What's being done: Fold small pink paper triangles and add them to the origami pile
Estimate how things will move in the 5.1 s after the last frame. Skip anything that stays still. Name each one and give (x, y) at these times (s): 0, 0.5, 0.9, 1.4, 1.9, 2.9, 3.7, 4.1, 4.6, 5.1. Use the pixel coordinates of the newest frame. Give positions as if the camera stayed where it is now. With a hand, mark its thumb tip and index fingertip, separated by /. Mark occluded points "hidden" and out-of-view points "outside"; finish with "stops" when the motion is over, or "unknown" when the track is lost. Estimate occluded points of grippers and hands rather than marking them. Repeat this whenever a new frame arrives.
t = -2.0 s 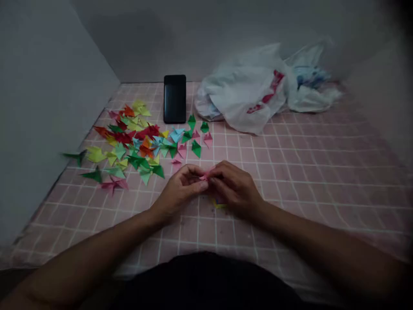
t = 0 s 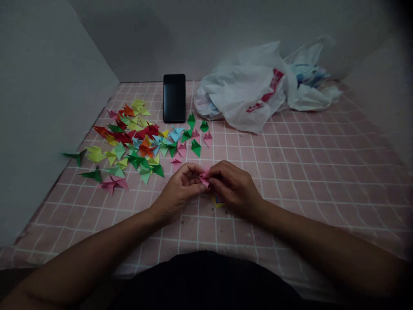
small pink folded paper piece: (205, 178) (206, 177) (207, 179) (207, 180) (207, 179) (207, 183) (205, 185) (200, 171) (138, 163) (80, 198)
left hand: (209, 187)/(203, 172) (210, 184)/(203, 172) (204, 177)/(203, 182) (205, 178)/(205, 183) (206, 180)/(204, 183) (210, 186)/(205, 177) (210, 187)/(204, 181) (204, 178)/(198, 174) (141, 170)/(140, 168) (75, 199)/(78, 194)
right hand: (210, 179)/(207, 182) (211, 178)/(208, 182) (211, 181)/(206, 184) (210, 183)/(206, 185) (210, 183)/(206, 185) (211, 180)/(207, 181) (212, 183)/(206, 185) (224, 169)/(222, 165) (222, 171)/(220, 166) (219, 176)/(217, 170)

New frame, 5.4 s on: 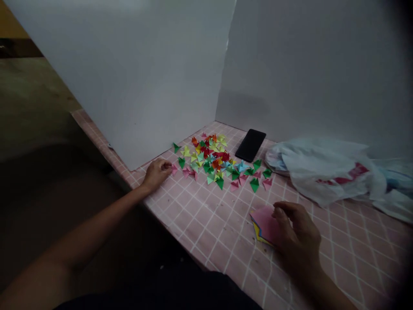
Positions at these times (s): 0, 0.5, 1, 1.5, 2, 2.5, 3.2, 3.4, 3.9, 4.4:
small pink folded paper piece: (174, 169) (173, 169) (174, 170) (175, 171) (177, 171) (178, 171) (174, 160) (174, 161) (172, 156) (268, 208)
left hand: (172, 170)/(173, 166) (171, 165)/(174, 162) (170, 167)/(174, 168) (170, 169)/(174, 170) (171, 169)/(174, 169) (175, 170)/(177, 168) (172, 162)/(175, 159) (173, 157)/(170, 158) (170, 154)/(170, 156) (266, 202)/(263, 207)
right hand: (277, 210)/(275, 206) (276, 211)/(274, 207) (275, 210)/(272, 208) (274, 210)/(272, 208) (274, 210)/(271, 208) (273, 210)/(270, 209) (272, 210)/(268, 209) (271, 211)/(267, 209) (272, 210)/(269, 208) (270, 215)/(276, 208)

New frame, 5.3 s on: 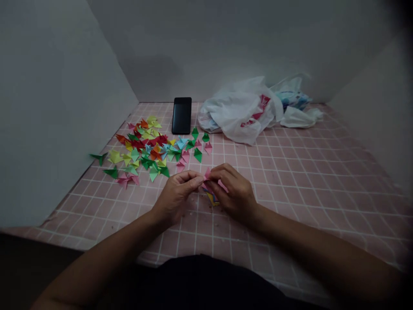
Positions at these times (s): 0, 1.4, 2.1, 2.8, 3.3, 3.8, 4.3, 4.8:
left hand: (205, 180)/(204, 183) (200, 179)/(196, 178) (203, 179)/(204, 184) (202, 180)/(203, 184) (204, 182)/(204, 185) (206, 184)/(203, 184) (206, 183)/(204, 183) (204, 182)/(201, 187)

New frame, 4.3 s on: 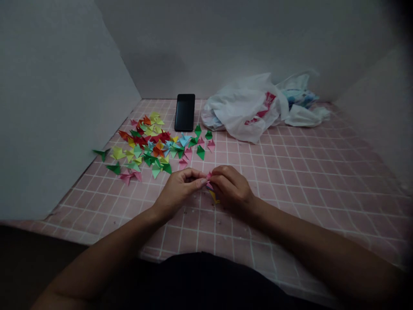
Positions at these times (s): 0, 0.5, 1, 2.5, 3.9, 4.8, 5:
small pink folded paper piece: (209, 179) (209, 178) (208, 180) (210, 178) (208, 178) (187, 181) (134, 174)
left hand: (210, 180)/(207, 180) (207, 179)/(204, 184) (208, 180)/(204, 184) (206, 178)/(206, 179) (205, 176)/(202, 184) (183, 181)/(183, 183) (130, 168)/(132, 166)
right hand: (212, 182)/(208, 185) (213, 181)/(210, 184) (212, 183)/(207, 187) (211, 179)/(211, 183) (210, 180)/(210, 184) (216, 174)/(214, 168) (216, 174)/(213, 169)

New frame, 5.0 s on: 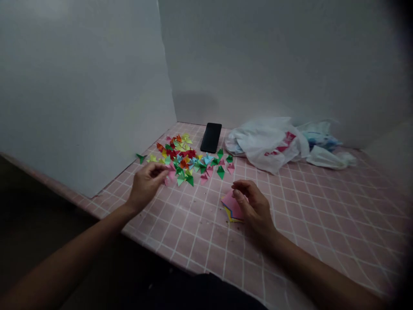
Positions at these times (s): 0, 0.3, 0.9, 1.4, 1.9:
small pink folded paper piece: (169, 176) (146, 155) (155, 149) stops
left hand: (169, 171)/(169, 170) (143, 156)/(144, 155) (154, 148)/(152, 147) stops

